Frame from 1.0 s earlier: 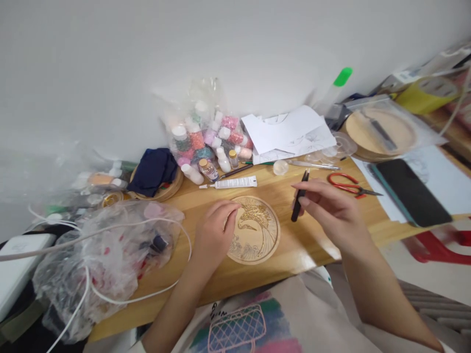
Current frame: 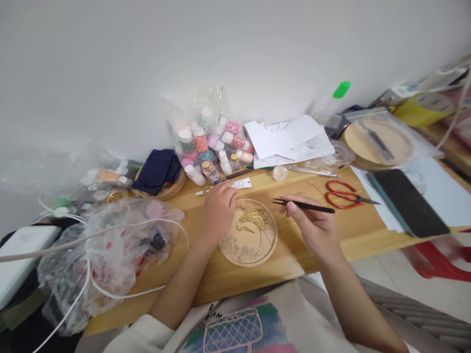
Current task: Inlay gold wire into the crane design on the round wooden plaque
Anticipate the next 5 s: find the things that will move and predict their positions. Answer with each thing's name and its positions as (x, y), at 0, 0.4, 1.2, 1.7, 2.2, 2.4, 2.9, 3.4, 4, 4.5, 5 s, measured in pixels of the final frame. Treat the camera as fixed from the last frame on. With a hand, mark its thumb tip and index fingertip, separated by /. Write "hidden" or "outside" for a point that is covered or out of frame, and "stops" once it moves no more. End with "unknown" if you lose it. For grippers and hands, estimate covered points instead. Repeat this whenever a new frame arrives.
black tweezers: (304, 206) (318, 234) (309, 234) (313, 233) (319, 229) (314, 224) (297, 208) (298, 209) (295, 210) stops
left hand: (234, 193)/(239, 194) (244, 201)/(254, 195) (250, 206)/(262, 199) (257, 205)/(264, 201) (257, 208)/(265, 204) (256, 206)/(260, 198) (227, 242)/(225, 220) (232, 235)/(233, 217) (271, 239)/(265, 221) stops
right hand: (286, 206)/(280, 198) (285, 226)/(279, 209) (279, 227)/(266, 212) (282, 226)/(271, 212) (283, 221)/(274, 211) (282, 219)/(274, 211) (285, 212)/(278, 212) (287, 214)/(281, 216) (284, 217)/(278, 217) stops

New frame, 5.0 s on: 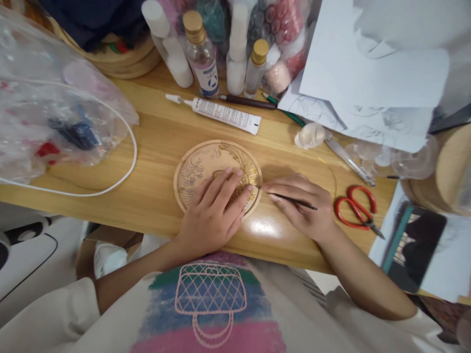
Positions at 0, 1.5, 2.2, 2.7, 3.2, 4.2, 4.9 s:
black tweezers: (289, 198) (290, 198) (290, 197) (290, 198) (290, 197) (303, 192) (307, 186)
right hand: (270, 199)/(261, 193) (271, 198)/(263, 193) (271, 199)/(263, 193) (272, 199)/(262, 192) (272, 199)/(262, 192) (280, 191)/(271, 186) (283, 185)/(276, 183)

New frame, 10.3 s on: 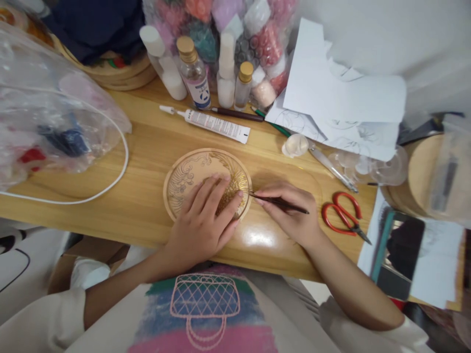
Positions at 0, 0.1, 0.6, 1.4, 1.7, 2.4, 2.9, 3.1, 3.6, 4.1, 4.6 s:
black tweezers: (280, 202) (280, 202) (278, 201) (278, 202) (278, 203) (278, 203) (286, 197) (286, 197) (295, 188) hidden hidden
right hand: (258, 201)/(255, 200) (258, 201)/(254, 199) (258, 201)/(253, 200) (257, 201)/(252, 201) (257, 201)/(252, 201) (258, 201)/(253, 199) (259, 197)/(261, 194) (260, 196)/(262, 194) (269, 196)/(272, 190) unknown

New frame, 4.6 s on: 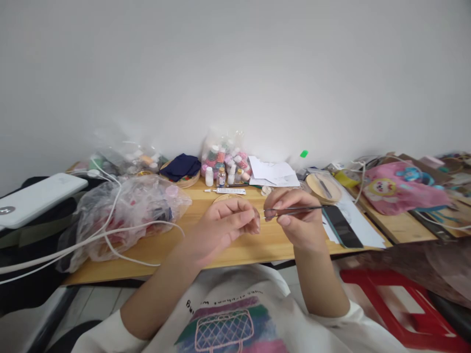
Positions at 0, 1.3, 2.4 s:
black tweezers: (294, 210) (345, 123) (273, 127)
left hand: (257, 212)/(253, 222) (201, 119)/(201, 124) (230, 128)/(243, 130)
right hand: (276, 219)/(278, 209) (332, 116)/(335, 115) (258, 132)/(261, 123)

